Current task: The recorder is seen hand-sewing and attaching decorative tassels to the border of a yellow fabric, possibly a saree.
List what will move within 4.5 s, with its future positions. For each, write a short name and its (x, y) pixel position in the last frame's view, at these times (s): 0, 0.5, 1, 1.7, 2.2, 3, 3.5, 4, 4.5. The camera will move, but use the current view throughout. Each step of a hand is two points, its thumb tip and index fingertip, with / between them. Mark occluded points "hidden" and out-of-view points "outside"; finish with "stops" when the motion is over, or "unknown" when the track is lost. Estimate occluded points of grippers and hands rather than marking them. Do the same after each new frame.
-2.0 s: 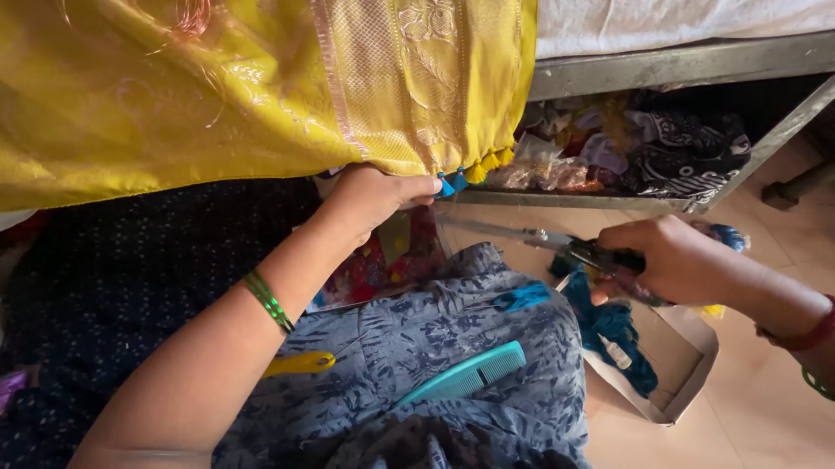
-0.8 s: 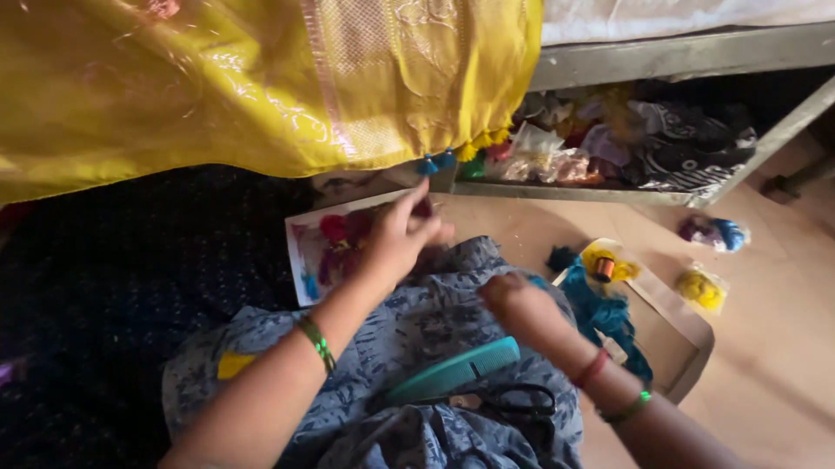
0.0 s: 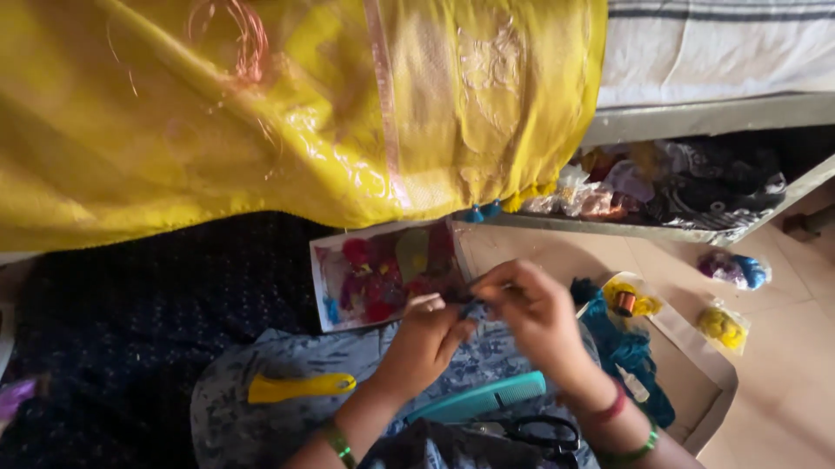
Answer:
yellow saree: (326, 115) (308, 116) (305, 118) (311, 116) (306, 110) (315, 123) (313, 123) (307, 113) (310, 105)
blue thread bundle with needle: (472, 307) (481, 276) hidden hidden (429, 254) (475, 192) (445, 249) (449, 232) (459, 239)
left hand: (474, 327)/(459, 329) (441, 226)/(442, 211) (444, 241)/(447, 217) (447, 237)/(457, 231) (439, 222)/(453, 213) (442, 225)/(446, 209) (450, 244)/(468, 253) (417, 241)/(410, 211) (450, 215)/(454, 205)
right hand: (489, 294)/(484, 286) (485, 254)/(479, 245) (473, 242)/(465, 244) (529, 247)/(527, 253) (467, 226)/(469, 222) (553, 123)/(564, 125) (481, 305)/(457, 288) (463, 234)/(451, 241) (475, 254)/(457, 274)

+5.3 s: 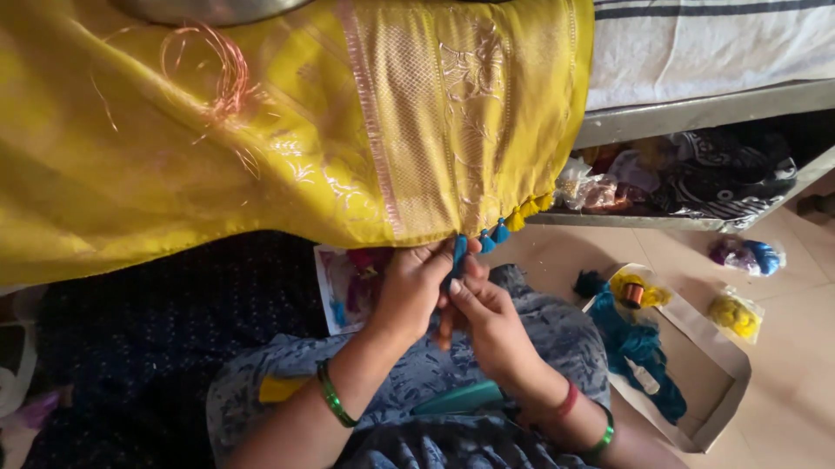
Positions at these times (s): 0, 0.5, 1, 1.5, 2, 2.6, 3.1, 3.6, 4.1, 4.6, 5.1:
turquoise comb: (470, 397) (470, 397) (470, 397) (494, 375) (520, 263) (476, 390) (460, 403) stops
yellow saree: (307, 124) (311, 130) (331, 197) (325, 161) (314, 127) (317, 115) (315, 125) (306, 124) (317, 121) (313, 125) (322, 132)
thin copper thread strand: hidden hidden hidden hidden hidden hidden (302, 170) (302, 170) (349, 193) (396, 216) (443, 240)
left hand: (455, 245)/(471, 248) (443, 249)/(450, 237) (450, 231)/(450, 220) (455, 215)/(462, 224) (451, 217)/(458, 228) (452, 220)/(461, 228) (454, 265)/(458, 268) (455, 235)/(461, 236) (452, 228)/(461, 226) (450, 235)/(449, 245) (456, 234)/(461, 237)
right hand: (458, 282)/(445, 305) (451, 222)/(444, 199) (478, 276)/(482, 269) (508, 385)/(492, 377) (518, 269)/(495, 256) (494, 384)/(462, 370) (453, 227)/(448, 222) (462, 256)/(457, 260) (353, 179)/(352, 151) (344, 159)/(353, 159) (450, 249)/(455, 250)

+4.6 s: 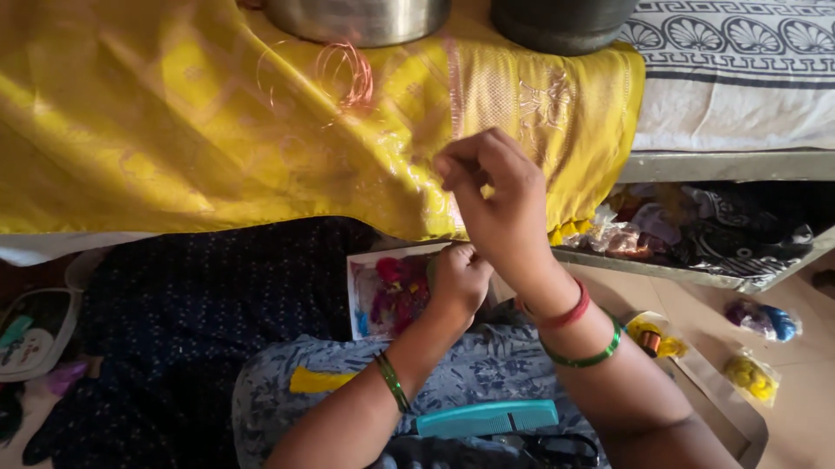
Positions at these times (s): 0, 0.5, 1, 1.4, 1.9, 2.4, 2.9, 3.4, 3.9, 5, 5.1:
yellow saree: (385, 130) (392, 137) (404, 138) (395, 142) (392, 150) (404, 148) (404, 148) (398, 145) (404, 138) stops
blue thread bundle with needle: (505, 267) (500, 271) (507, 262) (519, 267) (508, 260) (510, 262) (511, 264) (508, 268) (494, 283) (494, 284) (504, 254)
thin copper thread strand: (453, 224) (496, 252) (481, 245) (483, 249) (490, 262) (498, 274) (506, 287) (503, 290) hidden hidden hidden
left hand: (500, 249)/(497, 258) (507, 248)/(511, 252) (498, 239)/(503, 242) (507, 240)/(515, 244) (493, 233)/(498, 233) (514, 253)/(525, 260) (507, 242)/(517, 250) (510, 245)/(518, 251) (511, 261)/(496, 272) (500, 259)/(505, 258) (498, 258)/(501, 254)
right hand: (442, 162)/(451, 163) (516, 259)/(521, 260) outside (530, 292)/(528, 287) (773, 326)/(757, 322) (517, 312)/(507, 267) (541, 310)/(534, 295) (516, 304)/(518, 288) (523, 235)/(511, 227) (543, 258)/(539, 249) (543, 272)/(537, 266)

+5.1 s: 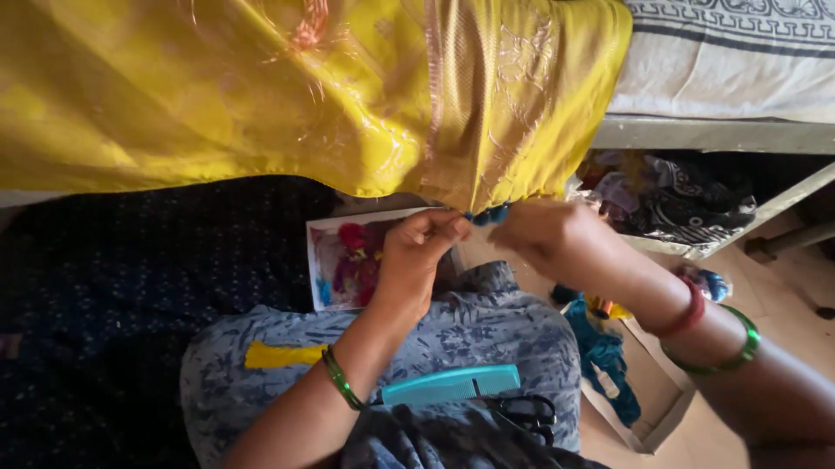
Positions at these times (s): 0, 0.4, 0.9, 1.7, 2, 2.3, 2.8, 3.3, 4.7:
yellow saree: (363, 91) (369, 90) (339, 91) (350, 88) (329, 86) (348, 87) (343, 86) (330, 88) (338, 82)
blue thread bundle with needle: (466, 221) (467, 233) (468, 246) (459, 221) (468, 233) (473, 225) (471, 225) (493, 216) (489, 240)
thin copper thread strand: hidden hidden (482, 259) (471, 237) (467, 228) hidden hidden hidden (479, 225)
left hand: (460, 225)/(463, 221) (462, 211)/(456, 207) (460, 228)/(464, 222) (466, 213)/(459, 208) (462, 219)/(459, 209) (479, 226)/(466, 223) (453, 211)/(445, 208) (469, 217)/(466, 217) (470, 230)/(464, 229)
right hand: (506, 239)/(499, 232) (462, 194)/(449, 188) (493, 221)/(490, 207) (473, 194)/(458, 186) (479, 213)/(480, 212) (483, 210)/(478, 210) (482, 213)/(480, 214) (495, 222)/(497, 214) (494, 214)/(493, 202)

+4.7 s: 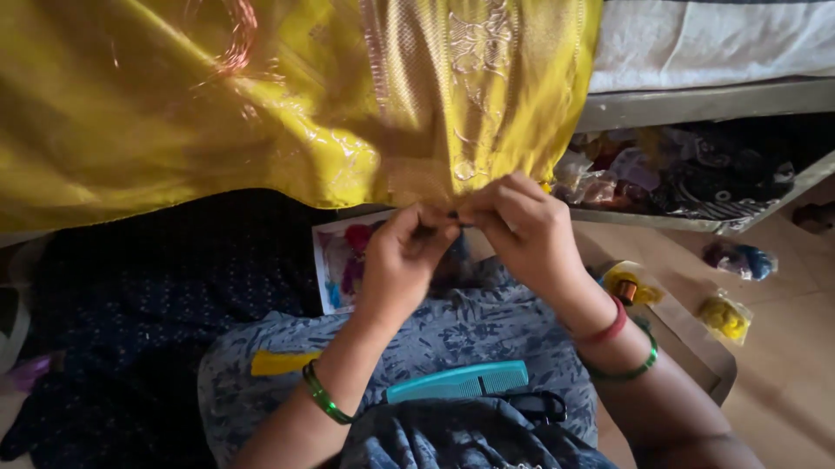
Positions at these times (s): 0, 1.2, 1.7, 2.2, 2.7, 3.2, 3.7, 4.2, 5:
black-handled scissors: (522, 404) (522, 404) (522, 404) (522, 404) (522, 404) (522, 404) (514, 424) (582, 413) (586, 302)
yellow saree: (313, 96) (311, 99) (308, 101) (320, 98) (317, 98) (308, 88) (317, 98) (319, 88) (308, 75)
blue thread bundle with needle: (458, 242) (453, 233) (453, 233) (453, 233) (453, 233) (453, 233) (460, 232) (454, 209) (437, 215)
left hand: (455, 231)/(449, 230) (430, 208)/(419, 212) (460, 220)/(458, 214) (448, 220)/(439, 212) (444, 220)/(432, 224) (444, 237)/(441, 233) (447, 226)/(443, 226) (448, 219)/(443, 222) (445, 190)/(446, 172)
right hand: (473, 214)/(471, 202) (491, 227)/(465, 220) (480, 211)/(474, 202) (465, 224)/(454, 205) (491, 224)/(493, 218) (484, 243)/(481, 235) (537, 442)/(519, 427) (593, 466)/(589, 443) (596, 332)/(600, 328)

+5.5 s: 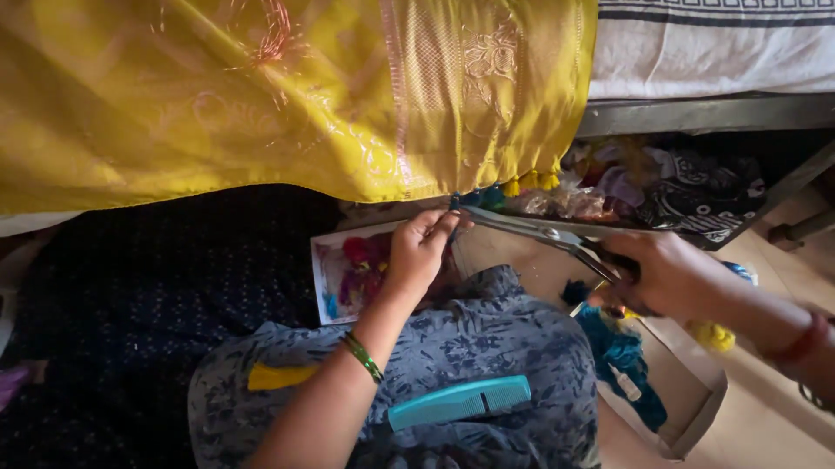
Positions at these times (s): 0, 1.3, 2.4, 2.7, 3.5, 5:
black-handled scissors: (564, 240) (497, 412) stops
yellow saree: (329, 96) (338, 113) (322, 116) (326, 119) (340, 160) (336, 130)
blue thread bundle with needle: (454, 212) (419, 273) hidden hidden (516, 313) (474, 340)
yellow thread bundle with needle: (280, 377) (280, 377) (280, 377) (280, 377) (290, 357) hidden
left hand: (453, 217)/(462, 219) (411, 250)/(425, 249) (449, 209)/(456, 195) (463, 214)/(469, 205) (362, 354)/(357, 346) (447, 239)/(451, 231)
right hand: (590, 298)/(605, 262) (455, 270)/(438, 269) (480, 280)/(476, 275) (477, 268)/(481, 261) (523, 299)/(520, 296) (466, 245)/(463, 251)

